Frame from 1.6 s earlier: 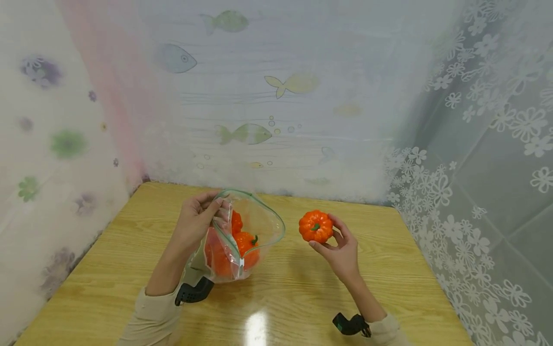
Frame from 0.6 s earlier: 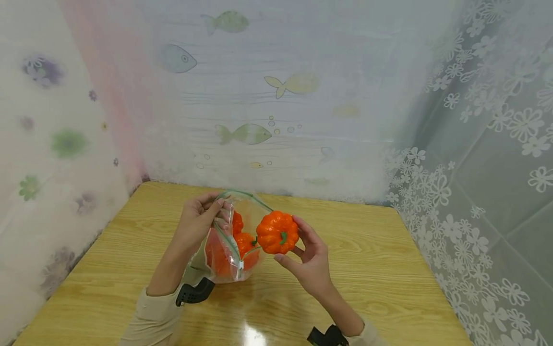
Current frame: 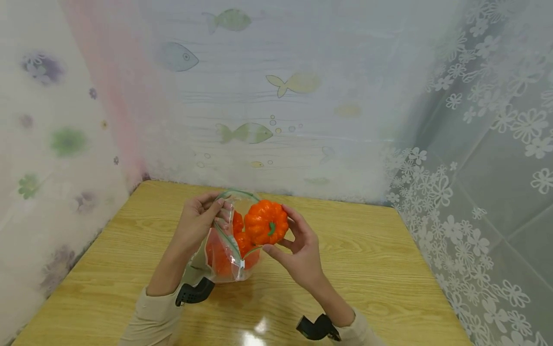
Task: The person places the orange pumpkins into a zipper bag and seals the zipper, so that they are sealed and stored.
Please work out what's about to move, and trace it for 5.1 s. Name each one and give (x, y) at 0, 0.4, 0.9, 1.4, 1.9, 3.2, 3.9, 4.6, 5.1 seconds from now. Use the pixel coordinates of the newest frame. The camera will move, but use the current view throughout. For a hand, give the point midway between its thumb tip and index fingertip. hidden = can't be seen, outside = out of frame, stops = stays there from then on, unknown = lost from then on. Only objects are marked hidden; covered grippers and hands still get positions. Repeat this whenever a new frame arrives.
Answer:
clear zipper bag with green seal: (236, 237) (236, 238) (235, 238) (235, 238) (236, 238) (236, 239) (232, 249) stops
small orange pumpkin: (266, 223) (257, 225) (253, 225) (253, 220) (253, 217) (244, 221) (240, 231) stops
left hand: (225, 198) (225, 199) (226, 198) (229, 200) (230, 200) (226, 199) (232, 204) stops
right hand: (269, 224) (259, 225) (255, 223) (251, 218) (249, 215) (263, 198) (250, 220) (244, 235) (252, 229)

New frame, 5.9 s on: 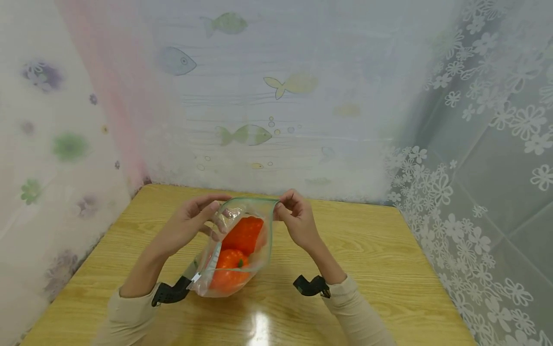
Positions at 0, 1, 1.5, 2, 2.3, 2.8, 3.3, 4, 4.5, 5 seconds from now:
clear zipper bag with green seal: (235, 248) (250, 232) (247, 218) (253, 232) (254, 230) (257, 226) (256, 226) (257, 228) stops
small orange pumpkin: (247, 234) (268, 224) (269, 219) (276, 232) (278, 231) (281, 228) (281, 225) (278, 233) (282, 232) (287, 230)
left hand: (224, 203) (217, 236) (196, 204) (196, 188) (198, 182) (201, 182) (201, 183) (201, 179) (200, 183) (203, 185)
right hand: (275, 206) (290, 192) (298, 184) (305, 187) (310, 185) (313, 185) (312, 173) (224, 178) (207, 184) (209, 187)

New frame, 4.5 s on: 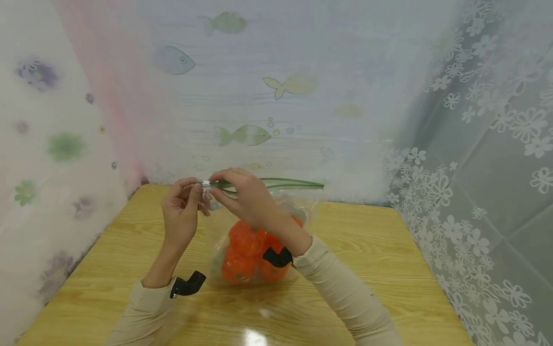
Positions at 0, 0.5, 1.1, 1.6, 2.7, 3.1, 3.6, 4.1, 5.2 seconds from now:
left hand: (200, 185) (203, 188) (201, 192) (200, 194) (197, 199) (197, 199) (196, 192) (195, 192) (195, 202)
right hand: (207, 187) (209, 190) (214, 192) (223, 196) (233, 200) (242, 200) (249, 193) (259, 191) (279, 197)

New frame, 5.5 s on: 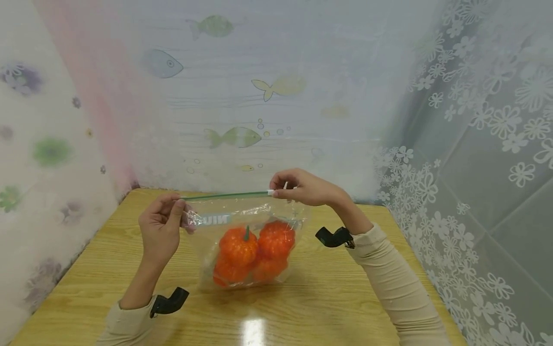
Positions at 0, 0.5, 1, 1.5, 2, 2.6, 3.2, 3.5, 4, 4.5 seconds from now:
clear zipper bag with green seal: (247, 238) (248, 240) (247, 237) (246, 239) (244, 238) (245, 242) (253, 254) (255, 249) (256, 247) (260, 250)
small orange pumpkin: (277, 238) (278, 240) (277, 237) (276, 240) (274, 237) (274, 241) (283, 250) (282, 237) stops
left hand: (183, 202) (183, 203) (183, 201) (183, 201) (180, 199) (186, 209) (196, 199) (209, 189) (217, 195) (222, 206)
right hand: (271, 196) (278, 197) (287, 195) (300, 196) (299, 193) (296, 207) (307, 201) (301, 196) (294, 200) (296, 207)

